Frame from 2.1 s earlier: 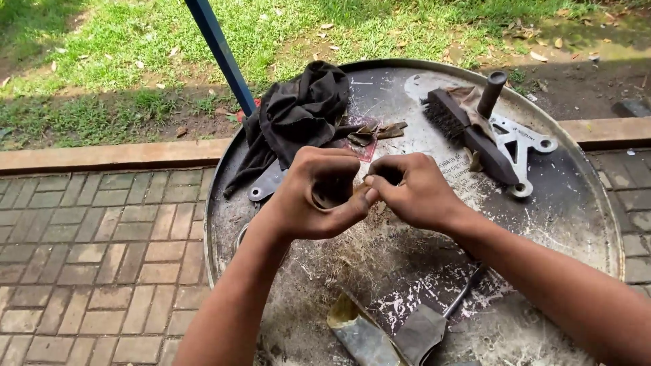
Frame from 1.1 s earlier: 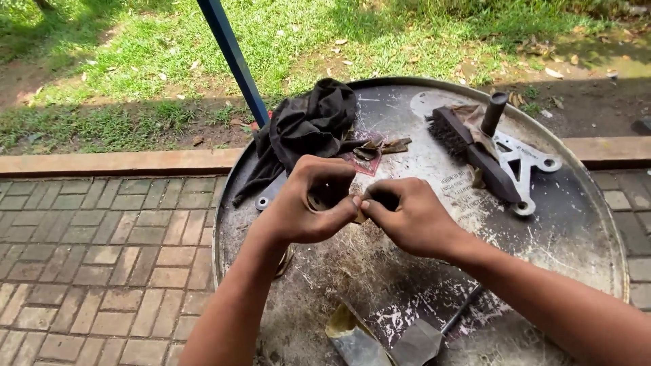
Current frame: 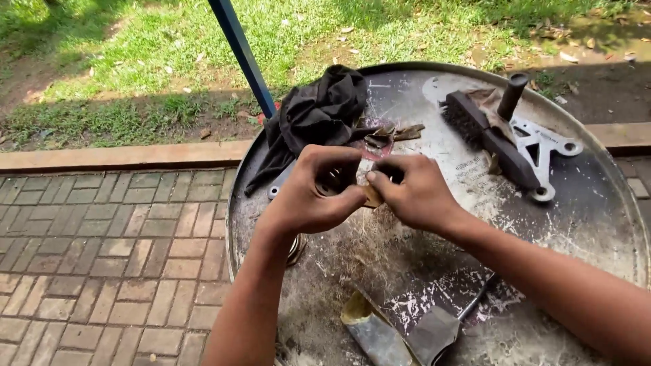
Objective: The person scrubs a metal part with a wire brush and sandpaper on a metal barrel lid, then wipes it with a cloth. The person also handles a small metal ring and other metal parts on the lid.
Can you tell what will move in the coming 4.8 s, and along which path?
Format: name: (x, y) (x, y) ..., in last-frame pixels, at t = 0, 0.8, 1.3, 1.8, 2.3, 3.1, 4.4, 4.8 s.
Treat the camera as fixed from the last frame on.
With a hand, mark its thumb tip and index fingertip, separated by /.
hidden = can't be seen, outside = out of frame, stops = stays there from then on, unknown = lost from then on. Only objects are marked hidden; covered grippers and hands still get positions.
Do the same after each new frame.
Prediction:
rusty bent metal bracket with holes: (358, 190) (361, 193) (359, 194) (355, 192) (361, 192) (358, 194) (376, 202) (376, 206)
small folded piece of sandpaper: (386, 175) (395, 177) (394, 179) (391, 185) (393, 190) (393, 192) (394, 182) (400, 183)
left hand: (365, 193)/(348, 203) (361, 197)/(354, 200) (366, 205)/(370, 205) (363, 199)/(343, 203) (367, 200)/(342, 200) (356, 197)/(343, 203) (384, 217)/(364, 224) (374, 210)/(357, 217)
right hand: (372, 176)/(365, 178) (380, 178)/(371, 178) (381, 179)/(371, 179) (371, 189)/(365, 194) (375, 192)/(370, 195) (377, 197)/(370, 198) (381, 185)/(372, 186) (386, 181)/(377, 183)

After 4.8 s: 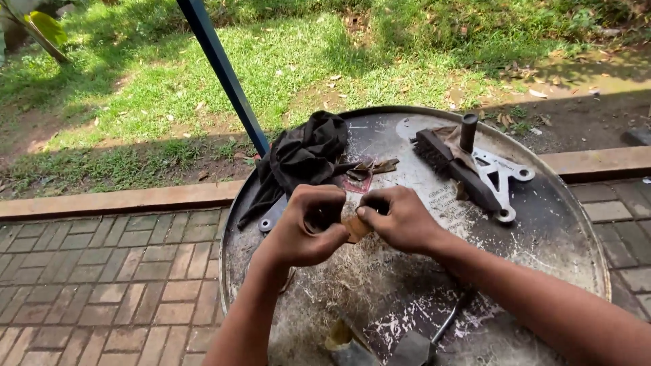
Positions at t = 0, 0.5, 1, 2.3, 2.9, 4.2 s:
rusty bent metal bracket with holes: (348, 226) (341, 224) (332, 231) (358, 210) (352, 206) (352, 210)
small folded piece of sandpaper: (374, 206) (367, 212) (362, 218) (400, 185) (390, 191) (390, 198)
left hand: (347, 228)/(332, 236) (342, 227)/(343, 232) (332, 225)/(315, 232) (347, 227)/(349, 199) (350, 230)/(347, 200) (350, 236)/(342, 208)
right hand: (362, 206)/(355, 208) (352, 216)/(346, 219) (350, 218)/(343, 226) (387, 191)/(381, 184) (381, 196)/(376, 200) (386, 205)/(373, 206)

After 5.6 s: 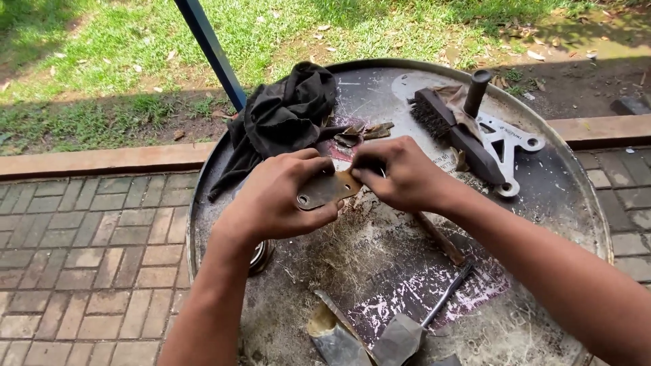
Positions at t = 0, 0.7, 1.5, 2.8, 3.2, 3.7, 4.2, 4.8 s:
rusty bent metal bracket with holes: (336, 188) (337, 188) (335, 193) (336, 201) (340, 199) (332, 196) (325, 197) (325, 196)
small folded piece of sandpaper: (368, 167) (378, 155) (365, 168) (363, 172) (374, 164) (376, 165) (370, 179) (384, 164)
left hand: (338, 209)/(331, 181) (336, 213)/(331, 184) (342, 216)/(332, 188) (348, 226)/(333, 200) (347, 229)/(332, 201) (335, 218)/(328, 193) (326, 209)/(324, 189) (313, 213)/(321, 188)
right hand: (357, 174)/(351, 177) (365, 163)/(361, 164) (351, 176)/(342, 180) (351, 178)/(342, 181) (362, 169)/(357, 172) (362, 172)/(355, 178) (357, 190)/(346, 193) (374, 180)/(368, 181)

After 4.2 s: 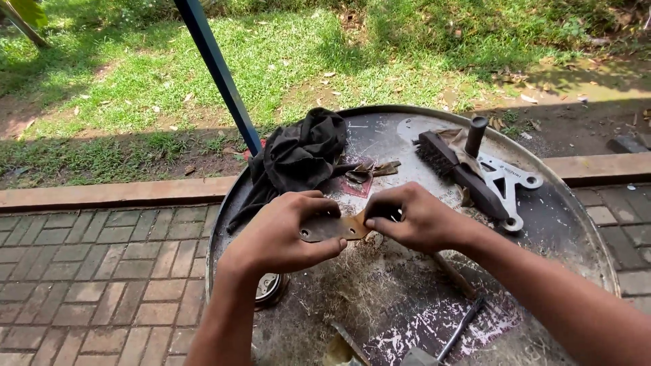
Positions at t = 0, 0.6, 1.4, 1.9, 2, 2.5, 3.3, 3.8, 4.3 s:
small folded piece of sandpaper: (381, 212) (393, 198) (383, 204) (379, 202) (383, 200) (381, 201) (391, 205) stops
left hand: (342, 241)/(339, 222) (330, 244)/(336, 221) (338, 255)/(336, 227) (341, 258)/(335, 237) (341, 258)/(337, 233) (341, 261)/(338, 234) (339, 254)/(340, 218) stops
right hand: (369, 223)/(358, 226) (384, 213)/(379, 214) (371, 210)/(366, 211) (366, 210)/(362, 213) (371, 205)/(366, 212) (368, 207)/(362, 210) (379, 211)/(373, 218) (380, 213)/(380, 227) (381, 213)/(376, 224)

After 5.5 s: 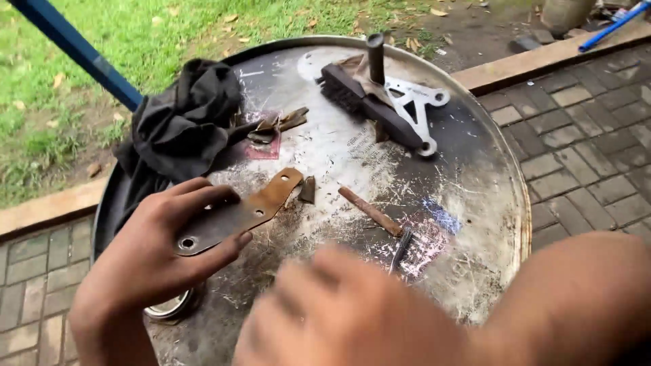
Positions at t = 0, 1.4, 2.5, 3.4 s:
dark wire brush: (369, 106) (303, 189) (259, 153) (327, 201)
left hand: (243, 244)/(238, 198) (246, 223)/(235, 192) (247, 224)/(230, 184) (255, 232)/(254, 209)
right hand: (258, 325)/(278, 350) (337, 220)/(283, 176) (276, 183)/(238, 142) (354, 232)/(310, 180)

